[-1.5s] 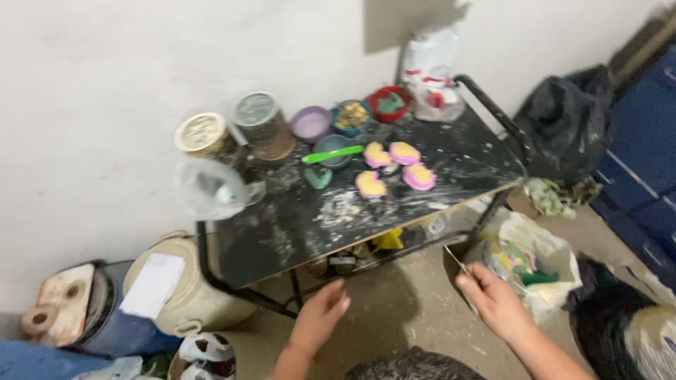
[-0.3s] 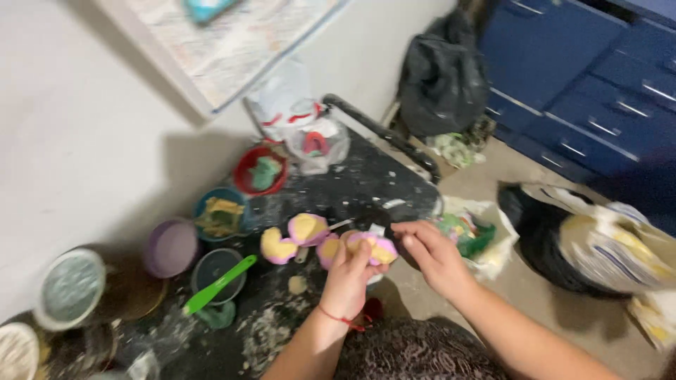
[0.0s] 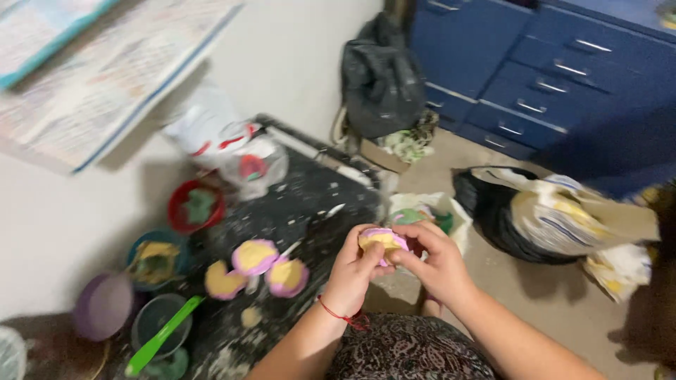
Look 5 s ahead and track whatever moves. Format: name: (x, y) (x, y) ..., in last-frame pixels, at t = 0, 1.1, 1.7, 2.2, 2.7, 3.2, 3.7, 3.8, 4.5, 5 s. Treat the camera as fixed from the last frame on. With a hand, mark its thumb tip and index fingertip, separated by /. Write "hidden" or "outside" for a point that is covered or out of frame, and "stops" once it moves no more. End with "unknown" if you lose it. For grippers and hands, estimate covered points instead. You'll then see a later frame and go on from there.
horseshoe-shaped yellow dental cast: (379, 243) (480, 187) (447, 190) (323, 269) (258, 311) (278, 292) (340, 259) (356, 255) (447, 241) (462, 233)
horseshoe-shaped pink dental impression: (387, 235) (476, 190) (440, 189) (342, 247) (340, 252) (325, 246) stops
left hand: (381, 243)/(378, 230) (457, 179)/(454, 172) (470, 209)/(427, 178) (355, 266)/(323, 238) (246, 308)/(259, 276) (257, 296)/(267, 264) (336, 263)/(337, 237) (351, 255)/(356, 234) (440, 242)/(436, 213) (453, 233)/(454, 196)
right hand: (392, 255)/(393, 231) (477, 189)/(465, 188) (452, 189)/(457, 196) (341, 227)/(349, 239) (335, 233)/(339, 247) (313, 289)/(323, 293) (371, 233)/(382, 255) (376, 230)/(387, 252) (463, 206)/(456, 222) (461, 204)/(456, 220)

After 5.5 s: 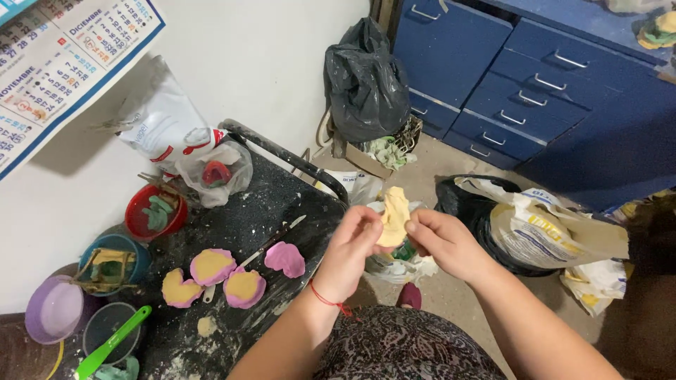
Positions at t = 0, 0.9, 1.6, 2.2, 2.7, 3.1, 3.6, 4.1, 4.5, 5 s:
horseshoe-shaped yellow dental cast: (394, 217) (364, 226) (376, 253) (284, 319) outside outside outside hidden hidden hidden
round yellow dental cast: (243, 285) (243, 285) (243, 285) (243, 285) (243, 285) (232, 296) (348, 250) (414, 229) (405, 221) (415, 225)
round pink dental impression: (245, 293) (245, 293) (245, 293) (245, 293) (245, 293) (237, 304) (353, 245) (414, 220) (407, 209) (401, 223)
left hand: (379, 222)/(383, 218) (376, 227)/(372, 219) (382, 247)/(382, 250) (301, 324)/(294, 299) outside (192, 329)/(195, 315) (363, 263)/(350, 236) (418, 225)/(406, 207) (408, 217)/(400, 197) (419, 232)/(409, 208)
right hand: (407, 226)/(413, 246) (386, 232)/(388, 256) (393, 220)/(383, 230) (405, 232)/(410, 196) (258, 316)/(243, 272) (252, 307)/(238, 304) (359, 262)/(370, 248) (438, 215)/(433, 219) (429, 217)/(431, 219) (416, 203)/(412, 200)

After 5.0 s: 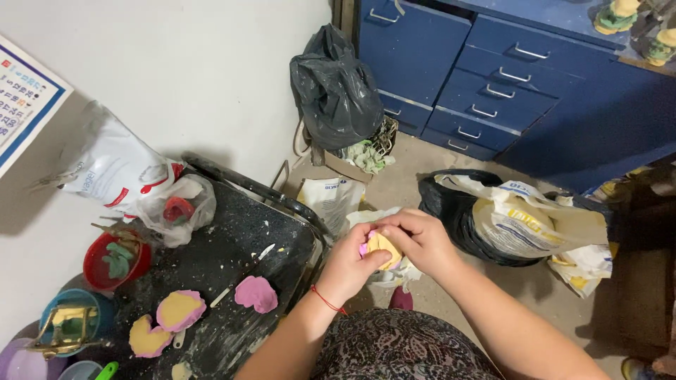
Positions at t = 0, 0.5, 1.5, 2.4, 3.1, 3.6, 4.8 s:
round yellow dental cast: (383, 249) (370, 237) (381, 242) (369, 236) (380, 254) (381, 247) (424, 231)
round pink dental impression: (369, 248) (375, 227) (381, 229) (377, 228) (376, 242) (380, 239) (421, 219)
left hand: (388, 255)/(378, 229) (372, 238)/(363, 216) (379, 236)/(368, 220) (362, 234)/(359, 216) (383, 261)/(374, 227) (385, 256)/(372, 225) (384, 229)/(385, 236)
right hand: (381, 228)/(377, 224) (410, 223)/(410, 211) (409, 228)/(392, 222) (395, 235)/(400, 256) (387, 256)/(385, 235) (416, 219)/(418, 219) (440, 205)/(426, 216)

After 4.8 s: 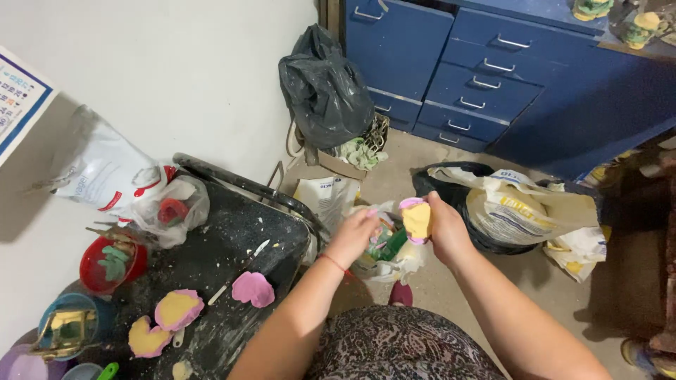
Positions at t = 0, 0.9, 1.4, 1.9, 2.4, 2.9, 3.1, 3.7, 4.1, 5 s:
round yellow dental cast: (416, 221) (373, 230) (360, 245) (338, 259) (302, 266) (242, 379) outside outside outside outside
round pink dental impression: (413, 209) (381, 221) (424, 211) (399, 272) (359, 283) (276, 266) (266, 260) (272, 259) stops
left hand: (377, 221)/(378, 228) (394, 242)/(376, 211) (363, 251)/(358, 217) (283, 236)/(349, 231) (249, 273)/(312, 243) (266, 373)/(252, 348) outside outside outside outside
right hand: (431, 194)/(418, 206) (394, 227)/(387, 216) (446, 194)/(434, 197) (380, 233)/(383, 250) (336, 252)/(351, 265) (271, 249)/(277, 254) (258, 247)/(267, 247) outside outside/(216, 375) outside

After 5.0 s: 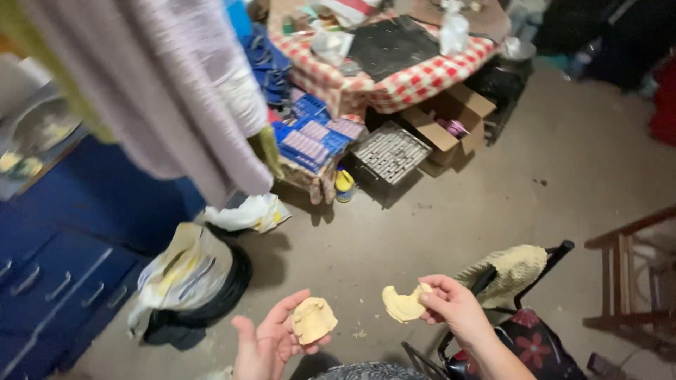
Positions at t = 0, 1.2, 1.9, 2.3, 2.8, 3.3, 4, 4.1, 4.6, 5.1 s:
horseshoe-shaped yellow dental cast: (406, 304) (381, 83) (375, 69) (373, 60) hidden hidden hidden hidden hidden hidden
round yellow dental cast: (314, 320) (351, 69) (366, 59) (363, 45) hidden hidden hidden hidden hidden hidden
left hand: (234, 322)/(308, 295) (354, 78)/(346, 67) (369, 67)/(359, 60) (322, 146)/(319, 143) (320, 355)/(309, 360) outside outside outside outside outside
right hand: (420, 295)/(419, 284) (389, 87)/(392, 87) (383, 70)/(383, 68) (355, 114)/(359, 119) (299, 228)/(296, 232) outside outside outside outside outside

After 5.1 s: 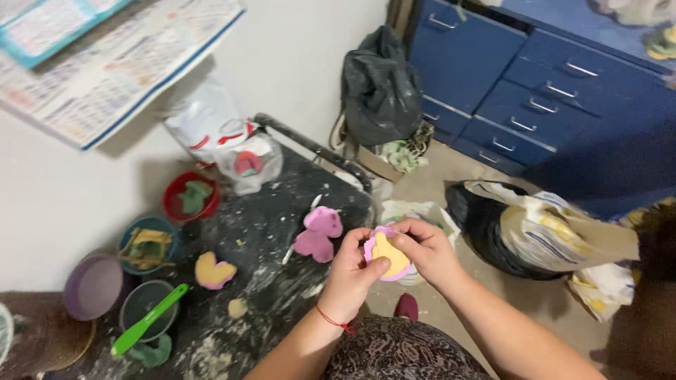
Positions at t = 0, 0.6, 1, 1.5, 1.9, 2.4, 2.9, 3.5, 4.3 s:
dental tray with pink impression and yellow cast: (388, 253) (429, 235) (440, 205) (439, 205) (439, 205) (421, 198) (438, 214) (456, 215) (456, 208)
left hand: (389, 262)/(375, 236) (423, 241)/(408, 222) (427, 222)/(405, 197) (436, 224)/(432, 192) (436, 221)/(425, 193) (415, 215)/(395, 193) (430, 223)/(412, 199) (444, 221)/(428, 199) (445, 214)/(427, 192)
right hand: (392, 237)/(387, 236) (426, 206)/(432, 229) (457, 197)/(461, 208) (439, 201)/(429, 202) (455, 189)/(442, 205) (446, 203)/(434, 201) (446, 203)/(444, 224) (469, 206)/(455, 224) (474, 203)/(453, 202)

